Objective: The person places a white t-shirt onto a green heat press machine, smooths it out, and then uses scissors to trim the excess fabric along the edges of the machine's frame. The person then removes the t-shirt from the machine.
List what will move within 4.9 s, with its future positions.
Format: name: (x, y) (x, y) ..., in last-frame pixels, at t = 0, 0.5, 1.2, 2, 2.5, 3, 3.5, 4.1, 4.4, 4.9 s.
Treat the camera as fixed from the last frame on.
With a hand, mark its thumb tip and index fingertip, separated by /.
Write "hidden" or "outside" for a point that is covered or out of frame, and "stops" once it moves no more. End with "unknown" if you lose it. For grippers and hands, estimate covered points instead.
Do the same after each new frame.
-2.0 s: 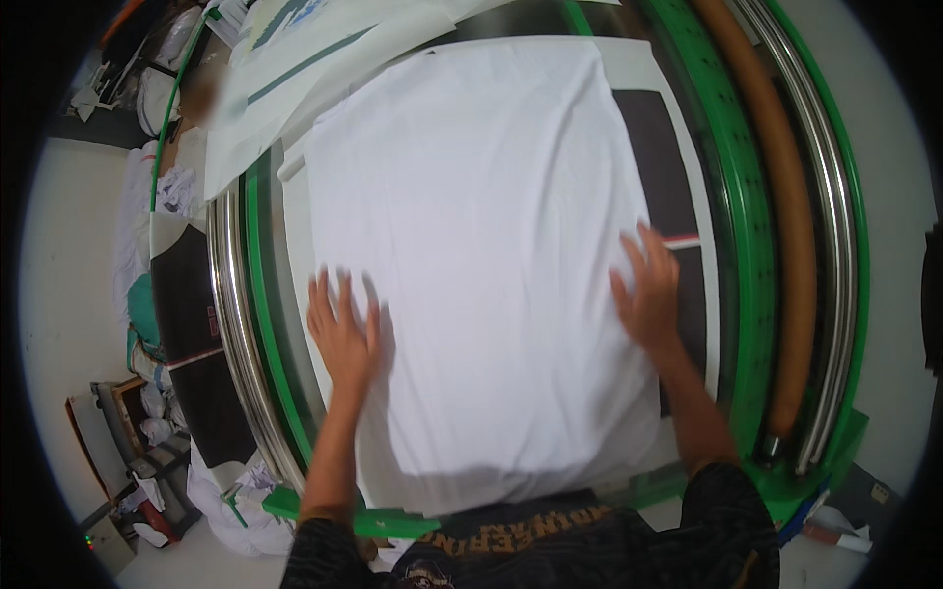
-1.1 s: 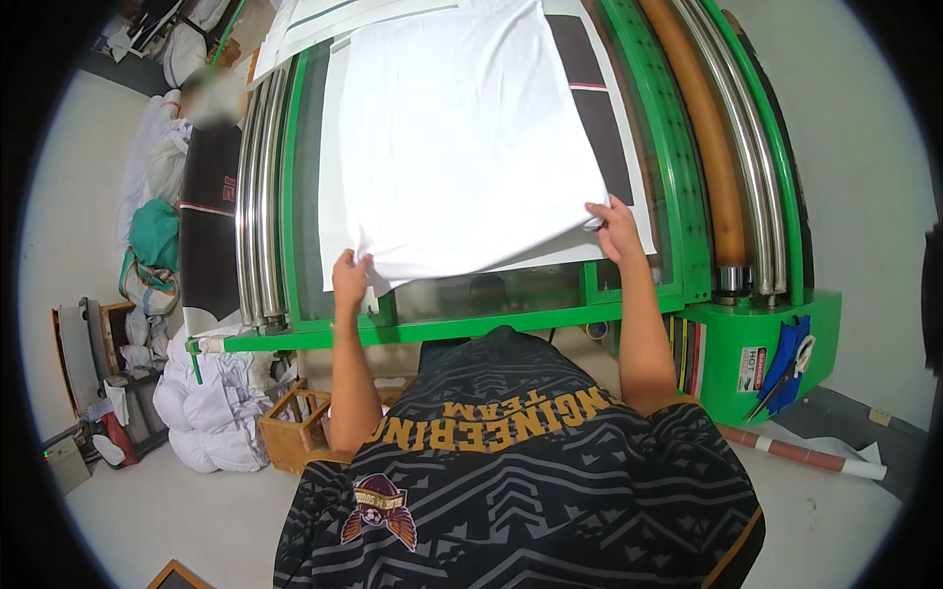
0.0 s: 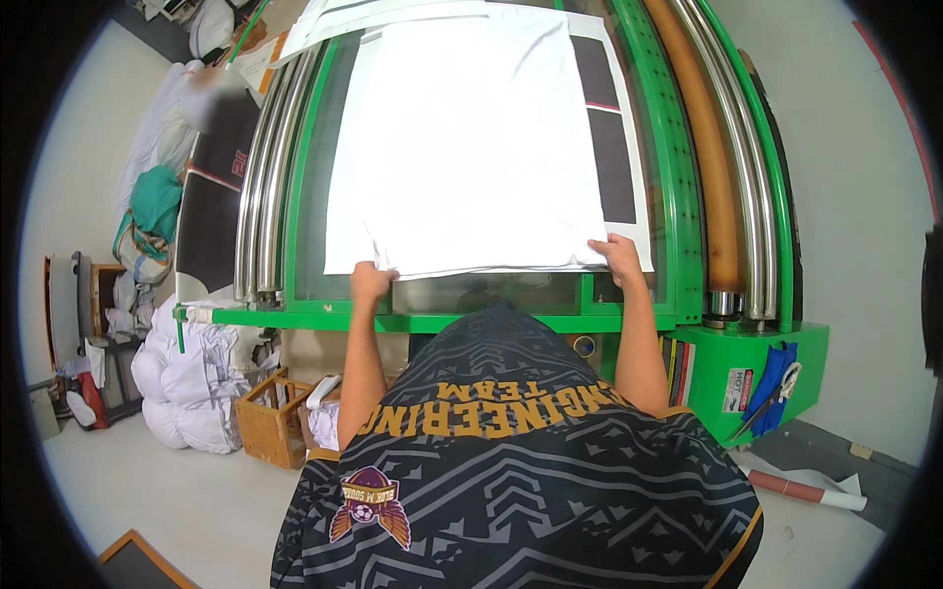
white t-shirt fabric: (474, 135) (480, 145) (479, 137) (481, 140) (480, 135) (486, 137) (489, 146) (475, 157) (476, 156) (481, 161)
left hand: (400, 273)/(383, 268) (384, 270)/(372, 264) (366, 266)/(362, 267) (368, 276)/(360, 274) (376, 275)/(359, 278) (372, 274)/(368, 268) (370, 278)/(369, 276) (362, 278)/(360, 282) (361, 279)/(358, 283) (373, 286)/(359, 289)
right hand: (592, 242)/(595, 239) (593, 265)/(598, 257) (588, 277)/(589, 271) (610, 273)/(606, 266) (593, 268)/(606, 265) (596, 276)/(598, 267) (590, 293)/(596, 291) (593, 290)/(600, 291) stops

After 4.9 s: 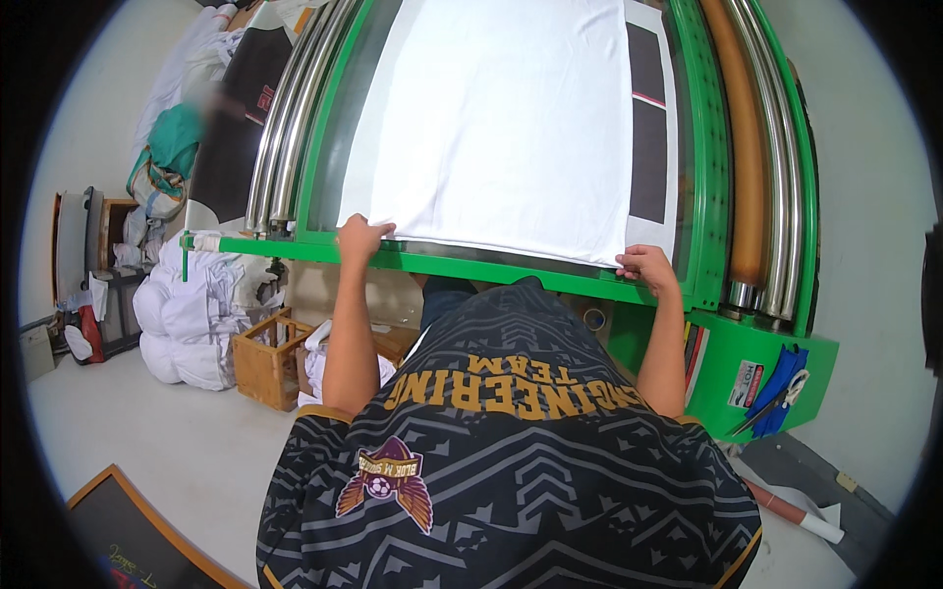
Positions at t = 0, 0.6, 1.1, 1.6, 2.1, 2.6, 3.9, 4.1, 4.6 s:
white t-shirt fabric: (510, 110) (511, 83) (508, 105) (508, 125) (512, 136) (515, 110) stops
left hand: (385, 229)/(370, 231) (359, 174)/(358, 170) (385, 242)/(377, 229) (379, 217)/(360, 210) (439, 21)/(418, 11) outside outside outside (518, 12)/outside
right hand: (618, 253)/(619, 252) (661, 177)/(660, 176) (618, 270)/(618, 268) (617, 242)/(624, 250) (626, 55)/(630, 62) (628, 19)/(625, 20) (622, 14)/(633, 12) (622, 16)/(629, 18) (576, 15)/(585, 1)

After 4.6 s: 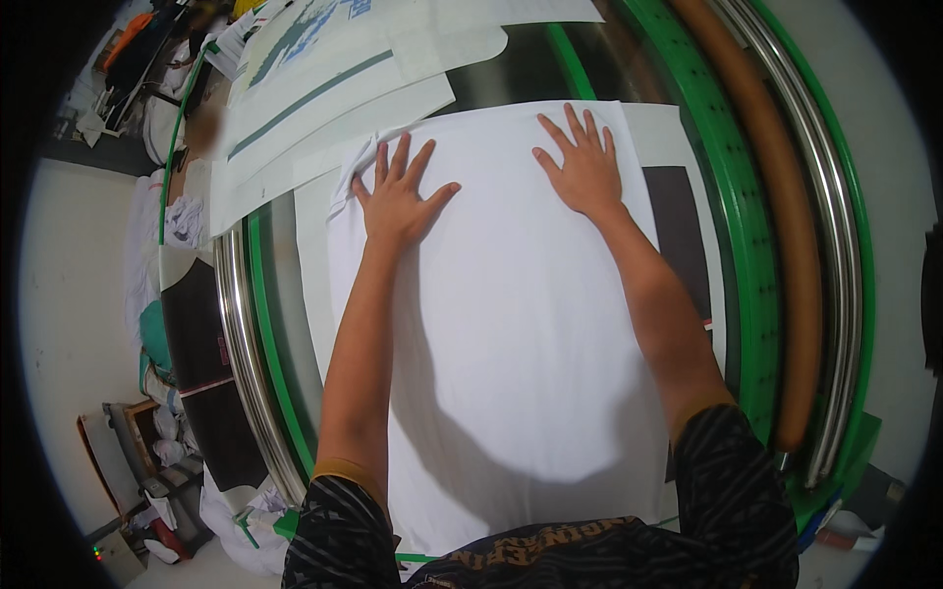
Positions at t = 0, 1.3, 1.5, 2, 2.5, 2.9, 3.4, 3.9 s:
left hand: (453, 188)/(431, 146) (361, 179)/(354, 165) (362, 183)/(351, 160) (371, 154)/(351, 141) (354, 165)/(341, 147) (349, 170)/(345, 159) (368, 185)/(349, 164) (464, 502)/(446, 475)

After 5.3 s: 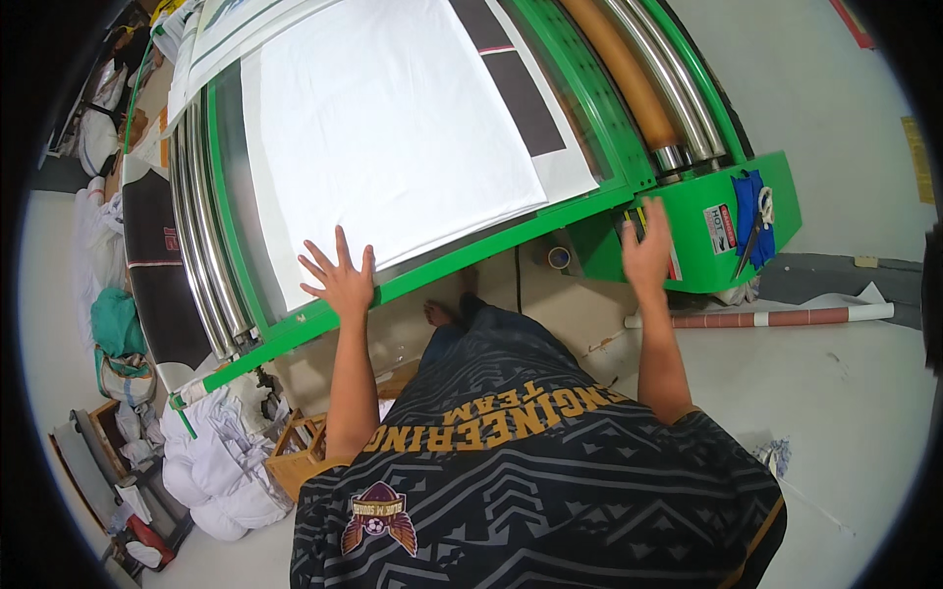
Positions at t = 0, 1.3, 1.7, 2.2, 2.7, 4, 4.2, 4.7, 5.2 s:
white t-shirt fabric: (390, 118) (390, 113) (385, 120) (383, 124) (382, 126) (416, 120) (416, 120) (416, 120) (408, 129)
scissors with white-wrapped handles: (756, 227) (756, 227) (756, 227) (756, 227) (756, 227) (760, 223) (751, 221) (747, 226) (730, 222)
left hand: (370, 249)/(337, 228) (345, 253)/(342, 251) (329, 280)/(324, 278) (325, 286)/(324, 283) (326, 289)/(324, 285) (442, 267)/(428, 235) (472, 250)/(459, 221) (515, 253)/(492, 240) (509, 213)/(509, 223)
right hand: (631, 223)/(648, 198) (537, 159)/(536, 157) (525, 201)/(525, 190) (521, 204)/(521, 200) (527, 204)/(526, 199) (776, 219)/(778, 202) (773, 215)/(766, 197) (772, 215)/(757, 201) (767, 240)/(746, 218)

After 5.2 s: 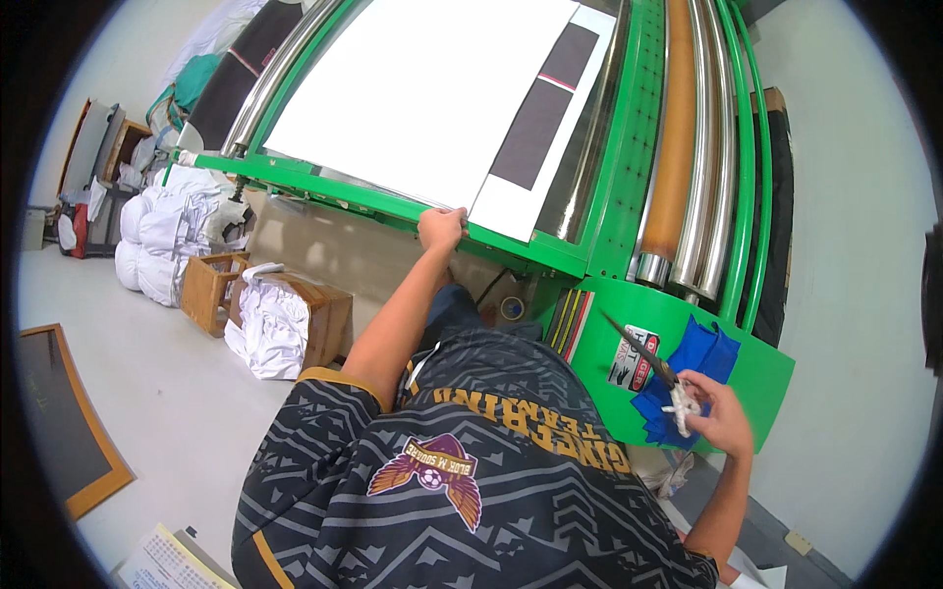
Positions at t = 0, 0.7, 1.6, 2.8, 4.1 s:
white t-shirt fabric: (420, 81) (410, 95) (409, 110) (420, 114) (418, 119)
scissors with white-wrapped handles: (662, 371) (540, 245) (542, 246) (538, 251) (536, 251)
right hand: (688, 420)/(681, 378) (560, 278)/(557, 269) (564, 275)/(561, 264) (552, 273)/(557, 266) (556, 273)/(557, 264)

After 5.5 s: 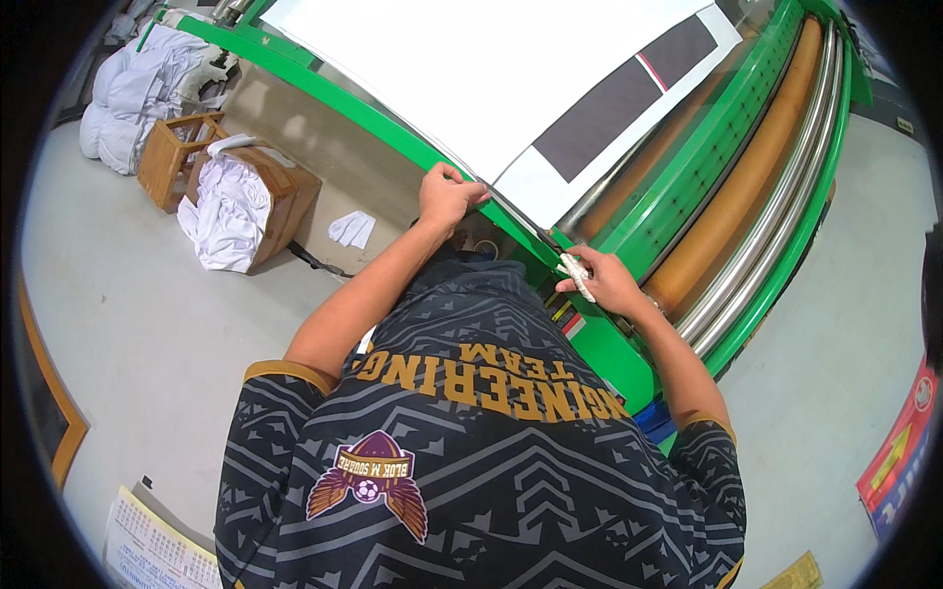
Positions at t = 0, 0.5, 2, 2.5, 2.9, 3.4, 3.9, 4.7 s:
scissors with white-wrapped handles: (550, 241) (540, 242) (536, 237) (537, 235) (539, 240) (552, 255) (540, 256) (534, 264)
left hand: (481, 186)/(459, 177) (480, 183)/(458, 176) (479, 184)/(451, 181) (478, 187)/(452, 180) (444, 196)/(433, 193) (438, 184)/(436, 178) (501, 169)/(493, 160) (501, 176)/(495, 163)
right hand: (558, 287)/(569, 254) (550, 281)/(554, 261) (539, 279)/(548, 255) (542, 277)/(552, 253) (547, 282)/(557, 260) (545, 300)/(575, 265) (552, 306)/(567, 272) (520, 310)/(558, 277)

